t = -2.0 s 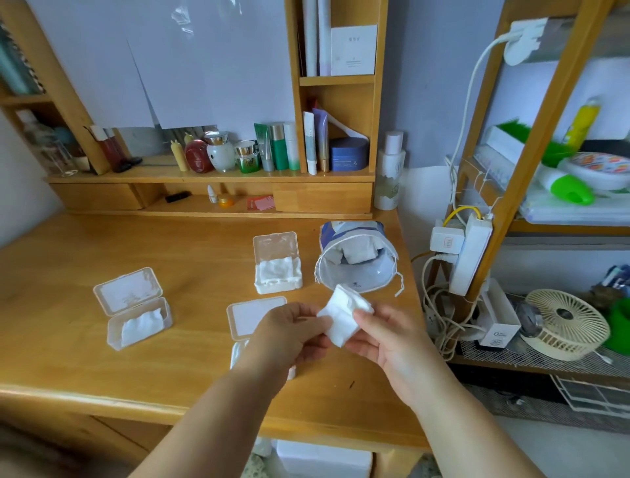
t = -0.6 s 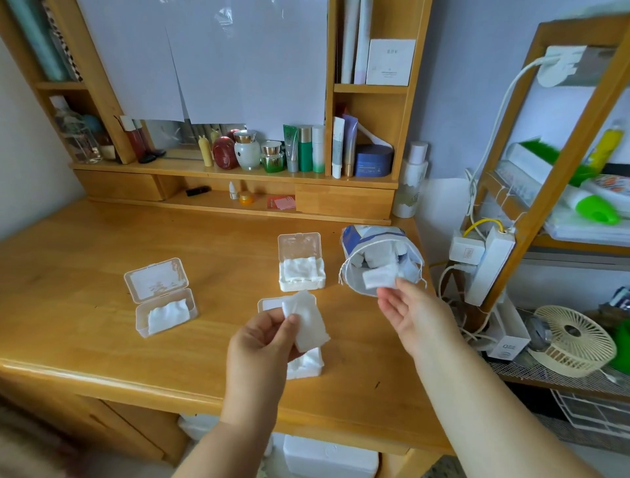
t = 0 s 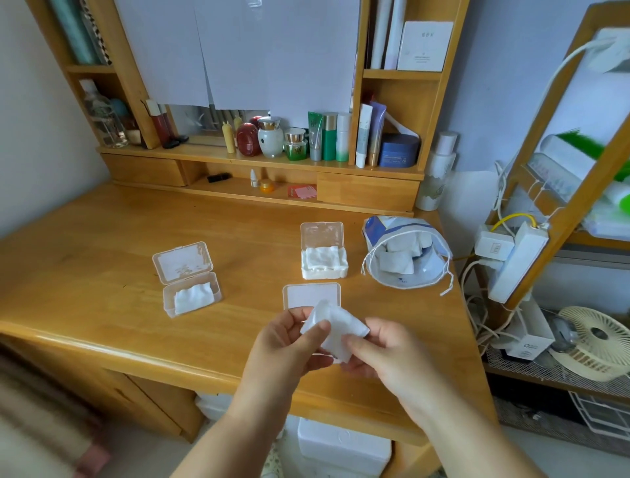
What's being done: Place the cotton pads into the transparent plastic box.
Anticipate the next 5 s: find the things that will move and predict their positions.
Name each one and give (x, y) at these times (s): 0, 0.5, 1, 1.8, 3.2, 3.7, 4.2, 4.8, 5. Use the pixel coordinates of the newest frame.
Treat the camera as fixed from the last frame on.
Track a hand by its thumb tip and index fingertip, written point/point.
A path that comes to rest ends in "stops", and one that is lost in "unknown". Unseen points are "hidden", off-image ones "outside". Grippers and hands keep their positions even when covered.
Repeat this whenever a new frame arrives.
white cotton pad: (336, 328) (340, 337) (310, 319) (463, 293) (304, 343) (296, 332) (299, 334) (303, 336) (302, 339)
left hand: (326, 325)/(324, 319) (317, 335)/(331, 335) (289, 317)/(299, 305) (418, 262)/(407, 244) (282, 336)/(287, 326) (285, 364)/(294, 356) (292, 353)/(291, 356) (287, 358)/(288, 357) (273, 325)/(276, 313)
right hand: (343, 336)/(334, 340) (358, 320)/(344, 329) (386, 268)/(383, 264) (483, 300)/(478, 292) (335, 350)/(310, 339) (309, 369)/(305, 338) (308, 372)/(305, 346) (297, 382)/(303, 346) (299, 389)/(304, 350)

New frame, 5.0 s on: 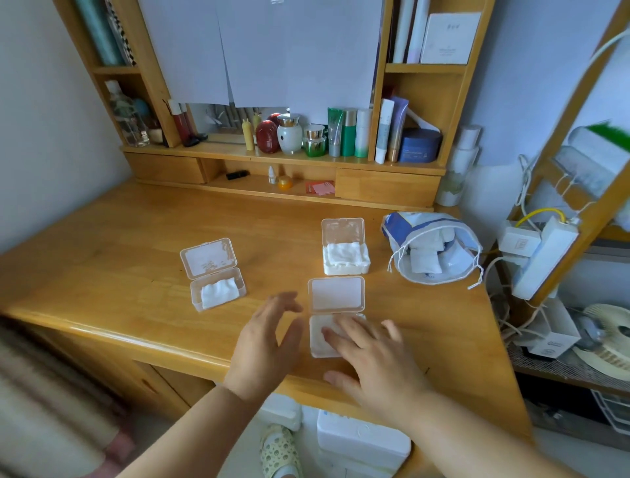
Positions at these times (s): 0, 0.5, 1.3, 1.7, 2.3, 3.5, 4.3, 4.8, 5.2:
clear plastic box with hinged lid: (337, 313) (339, 321) (291, 266) (287, 258) stops
clear plastic box with hinged lid: (214, 275) (214, 275) (214, 275) (214, 275) (232, 284) (369, 300) stops
white cotton pad: (327, 333) (312, 306) (291, 267) (289, 260) stops
white cotton pad: (425, 261) (425, 261) (425, 261) (425, 261) (425, 261) (424, 258) (441, 302) (471, 349) (486, 364)
thin stack of white cotton pads: (219, 292) (219, 292) (219, 292) (219, 292) (238, 304) (372, 321) hidden hidden (370, 317)
left hand: (300, 319)/(303, 308) (323, 304)/(337, 298) (297, 280)/(257, 244) (289, 287)/(257, 245) (221, 325)/(224, 323) (366, 334)/(368, 328) (410, 320)/(418, 278) (448, 358)/(444, 335) (462, 406)/(434, 414)
right hand: (326, 382)/(330, 345) (321, 372)/(328, 330) (348, 352)/(349, 313) (346, 356)/(348, 316) (363, 349)/(357, 328) (439, 261)/(438, 267) (471, 297)/(440, 289) (525, 319)/(450, 323) (475, 371)/(463, 359)

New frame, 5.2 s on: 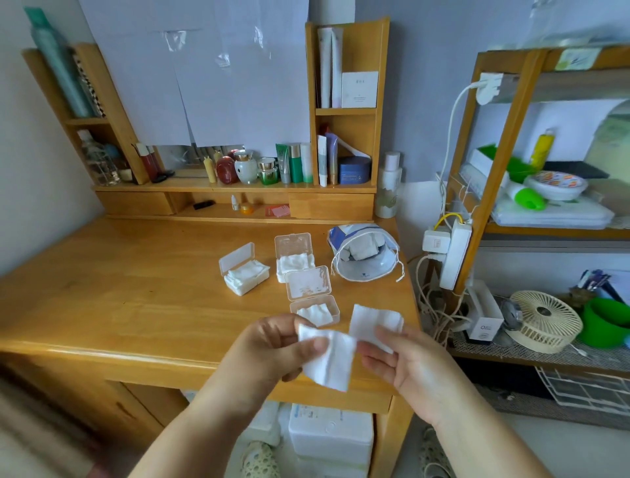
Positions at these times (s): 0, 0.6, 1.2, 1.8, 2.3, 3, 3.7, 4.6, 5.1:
white cotton pad: (375, 325) (355, 353) (348, 350) (341, 329) (302, 312) (306, 315) (347, 347) (303, 334) hidden
stack of white cotton pads: hidden hidden hidden hidden hidden (363, 268) (356, 316) (358, 315) (325, 333)
left hand: (335, 342)/(321, 353) (348, 337)/(345, 351) (344, 335)/(341, 352) (329, 321)/(343, 330) (294, 312)/(299, 313) (298, 309)/(305, 312) (335, 334)/(341, 335) (292, 327)/(295, 323) (297, 325)/(325, 323)
right hand: (368, 331)/(362, 325) (374, 320)/(335, 336) (359, 332)/(331, 338) (356, 309)/(343, 334) (360, 254)/(362, 240) (370, 273)/(370, 270) (340, 338)/(344, 326) (359, 316)/(347, 310) (333, 329)/(324, 320)

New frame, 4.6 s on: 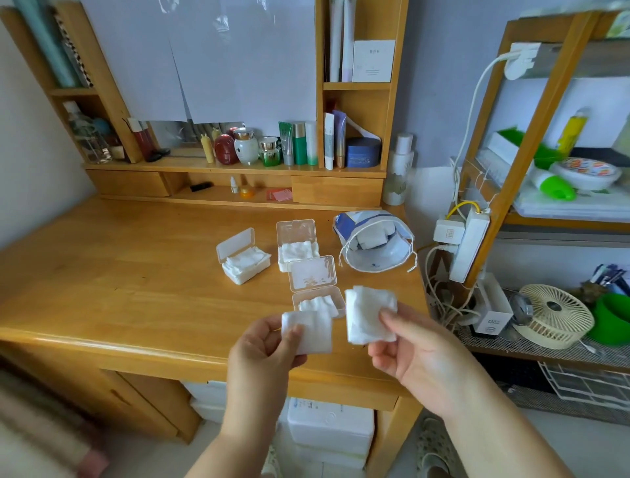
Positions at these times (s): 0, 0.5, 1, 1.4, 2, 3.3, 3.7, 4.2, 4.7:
stack of white cotton pads: (371, 314) (334, 333) (321, 329) (321, 330) (324, 333) (337, 356) (340, 358) (337, 353) (340, 353)
left hand: (296, 324)/(300, 320) (303, 323)/(334, 322) (311, 330)/(322, 319) (312, 331)/(323, 319) (319, 338)/(327, 323) (328, 328)/(345, 333) (327, 328)/(351, 333) (343, 338)/(346, 329) (354, 356)/(338, 328)
right hand: (373, 316)/(359, 307) (342, 328)/(334, 319) (379, 308)/(371, 317) (334, 340)/(351, 340) (341, 335)/(352, 318) (352, 336)/(349, 323) (351, 335)/(344, 312) (356, 310)/(351, 292) (348, 307)/(370, 345)

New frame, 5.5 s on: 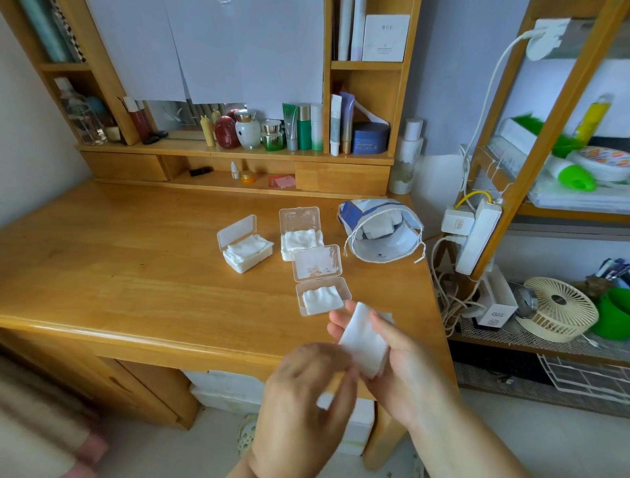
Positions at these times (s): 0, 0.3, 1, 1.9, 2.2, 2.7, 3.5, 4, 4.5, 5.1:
stack of white cotton pads: (365, 340) (354, 326) (353, 311) (359, 337) (357, 324) (329, 314) (327, 343) (363, 280) (362, 290) (346, 292)
crumpled white cotton pad: hidden hidden hidden hidden hidden (385, 312) (365, 331) (400, 278) (393, 287) (389, 292)
left hand: (356, 366)/(358, 362) (346, 328)/(348, 333) (344, 319)/(345, 304) (350, 329)/(345, 333) (349, 316)/(337, 325) (322, 305)/(317, 307) (330, 325)/(331, 336) (303, 286)/(312, 285) (331, 290)/(344, 281) (323, 289)/(322, 269)
right hand: (368, 308)/(341, 303) (361, 305)/(333, 293) (361, 311)/(339, 300) (355, 312)/(323, 314) (371, 296)/(361, 291) (343, 326)/(351, 317) (332, 352)/(360, 346) (367, 285)/(389, 281) (360, 294)/(366, 281) (359, 296)/(358, 281)

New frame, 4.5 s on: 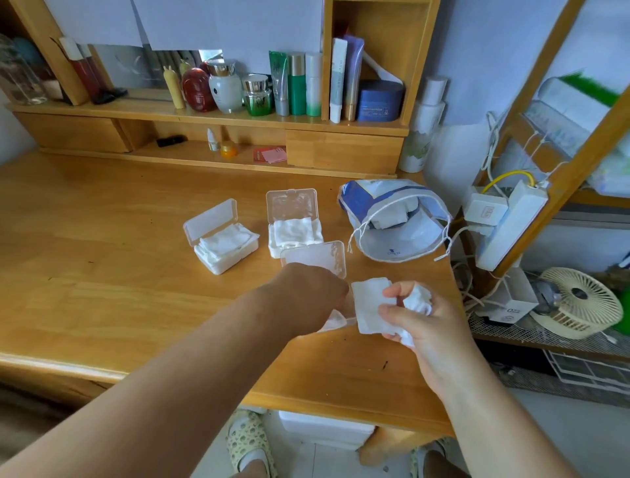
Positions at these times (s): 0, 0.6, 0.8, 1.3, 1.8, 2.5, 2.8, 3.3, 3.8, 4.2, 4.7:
clear plastic box with hinged lid: (323, 260) (323, 260) (323, 260) (323, 260) (323, 260) (323, 260) (323, 260) (323, 260) (306, 287) (304, 281) (309, 284)
stack of white cotton pads: (375, 306) (359, 321) (358, 351) (380, 360) (379, 391) (357, 382) (349, 365) (329, 294) (308, 312) (306, 316) (314, 310)
thin stack of white cotton pads: (335, 319) (337, 333) hidden hidden hidden hidden hidden hidden hidden hidden hidden
crumpled white cotton pad: (417, 304) (419, 318) (420, 348) (433, 426) (458, 384) (447, 386) (424, 358) (365, 268) (326, 286) (318, 286) (353, 310)
left hand: (333, 299)/(349, 287) (328, 322)/(327, 292) (353, 343)/(337, 314) (386, 365)/(376, 370) (363, 377)/(384, 379) (352, 364)/(322, 330) (339, 364)/(342, 363) (317, 349)/(278, 289) (323, 332)/(280, 278) (321, 334)/(297, 299) (315, 341)/(292, 319)
right hand: (373, 310)/(382, 294) (374, 319)/(376, 303) (369, 346)/(366, 343) (388, 390)/(375, 364) (379, 381)/(373, 347) (374, 390)/(362, 355) (364, 369)/(392, 369) (333, 282)/(323, 277) (313, 304)/(309, 296) (313, 307)/(306, 294) (350, 314)/(327, 309)

